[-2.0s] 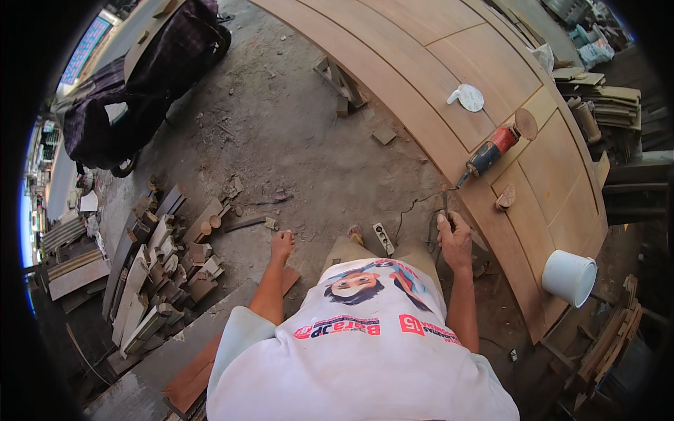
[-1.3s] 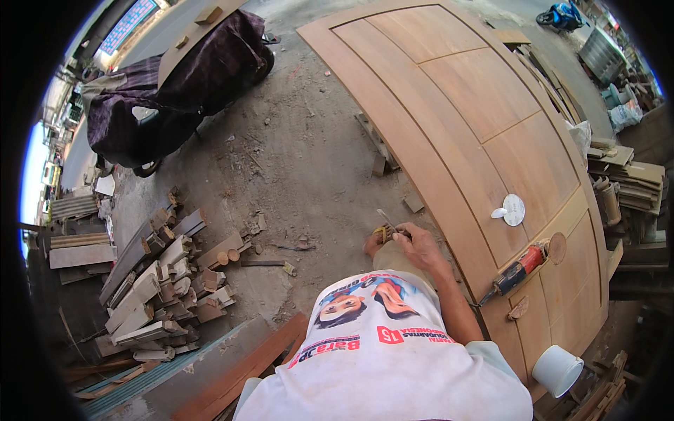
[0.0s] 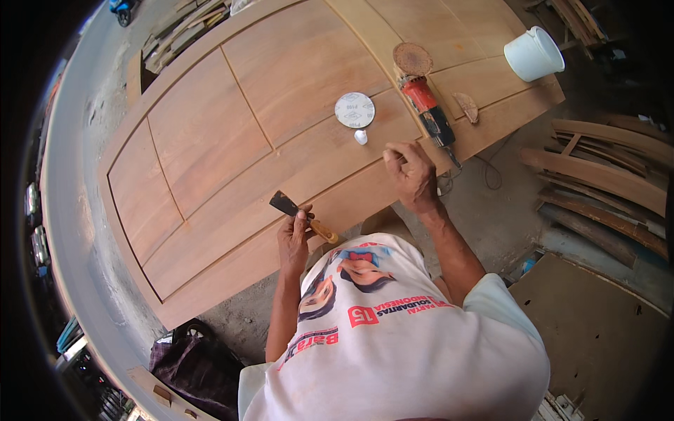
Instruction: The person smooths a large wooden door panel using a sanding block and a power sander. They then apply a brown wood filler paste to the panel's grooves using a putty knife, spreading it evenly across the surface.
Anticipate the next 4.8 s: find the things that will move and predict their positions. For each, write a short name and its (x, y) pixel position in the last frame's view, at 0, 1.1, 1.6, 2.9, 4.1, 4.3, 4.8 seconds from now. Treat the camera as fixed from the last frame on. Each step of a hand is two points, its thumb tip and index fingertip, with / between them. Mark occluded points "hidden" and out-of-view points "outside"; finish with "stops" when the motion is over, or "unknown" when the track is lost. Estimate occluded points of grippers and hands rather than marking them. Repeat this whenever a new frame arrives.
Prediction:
putty knife with wooden handle: (303, 217) (347, 175) stops
half-round brown sanding pad: (467, 106) (454, 112) (466, 109) (277, 163) (207, 237) (244, 200) (199, 221)
small white glue bottle: (361, 137) (375, 128) (379, 136) (385, 130) stops
left hand: (300, 212)/(310, 207) (374, 144)/(370, 127) (381, 143)/(380, 127) (233, 287)/(236, 279) (144, 279)/(139, 281) (145, 274)/(149, 276) (142, 275)/(151, 279)
right hand: (389, 154)/(391, 146) (458, 119)/(460, 113) (469, 116)/(470, 110) (282, 175)/(274, 155) (212, 245)/(208, 222) (235, 204)/(245, 181) (199, 239)/(197, 216)

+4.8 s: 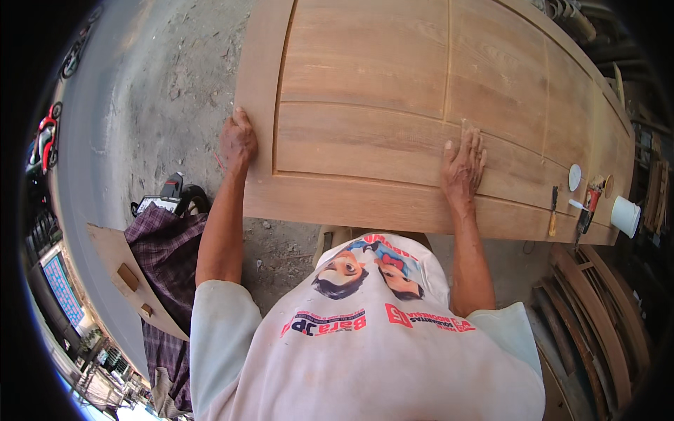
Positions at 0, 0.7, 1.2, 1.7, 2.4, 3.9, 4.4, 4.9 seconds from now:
half-round brown sanding pad: (465, 139) (511, 180) (407, 123) (413, 118) (322, 119) (364, 140) (449, 117) (454, 56)
right hand: (426, 144)/(448, 125) (488, 173)/(514, 174) (397, 136)/(424, 115) (397, 135)/(421, 112) (332, 132)/(335, 106) (363, 148)/(375, 138) (449, 116)/(456, 119) (446, 64)/(452, 69)

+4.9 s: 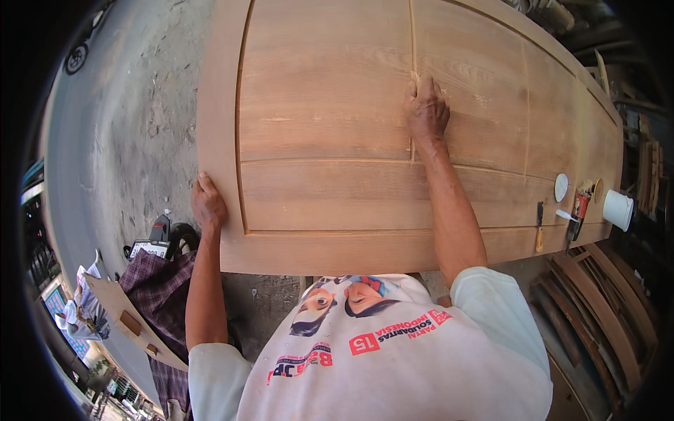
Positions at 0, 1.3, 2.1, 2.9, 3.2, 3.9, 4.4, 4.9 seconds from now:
putty knife with wooden handle: (539, 226) (539, 226) (462, 127) (416, 109) (415, 86) (417, 82) (414, 144) (407, 130)
half-round brown sanding pad: (416, 85) (404, 200) stops
right hand: (409, 92)/(417, 96) (444, 187)/(452, 184) (467, 130)/(469, 123) (430, 97)/(439, 98) (434, 80)/(438, 81) (432, 80)/(445, 82) (417, 131)/(423, 123) (410, 132)/(418, 118)

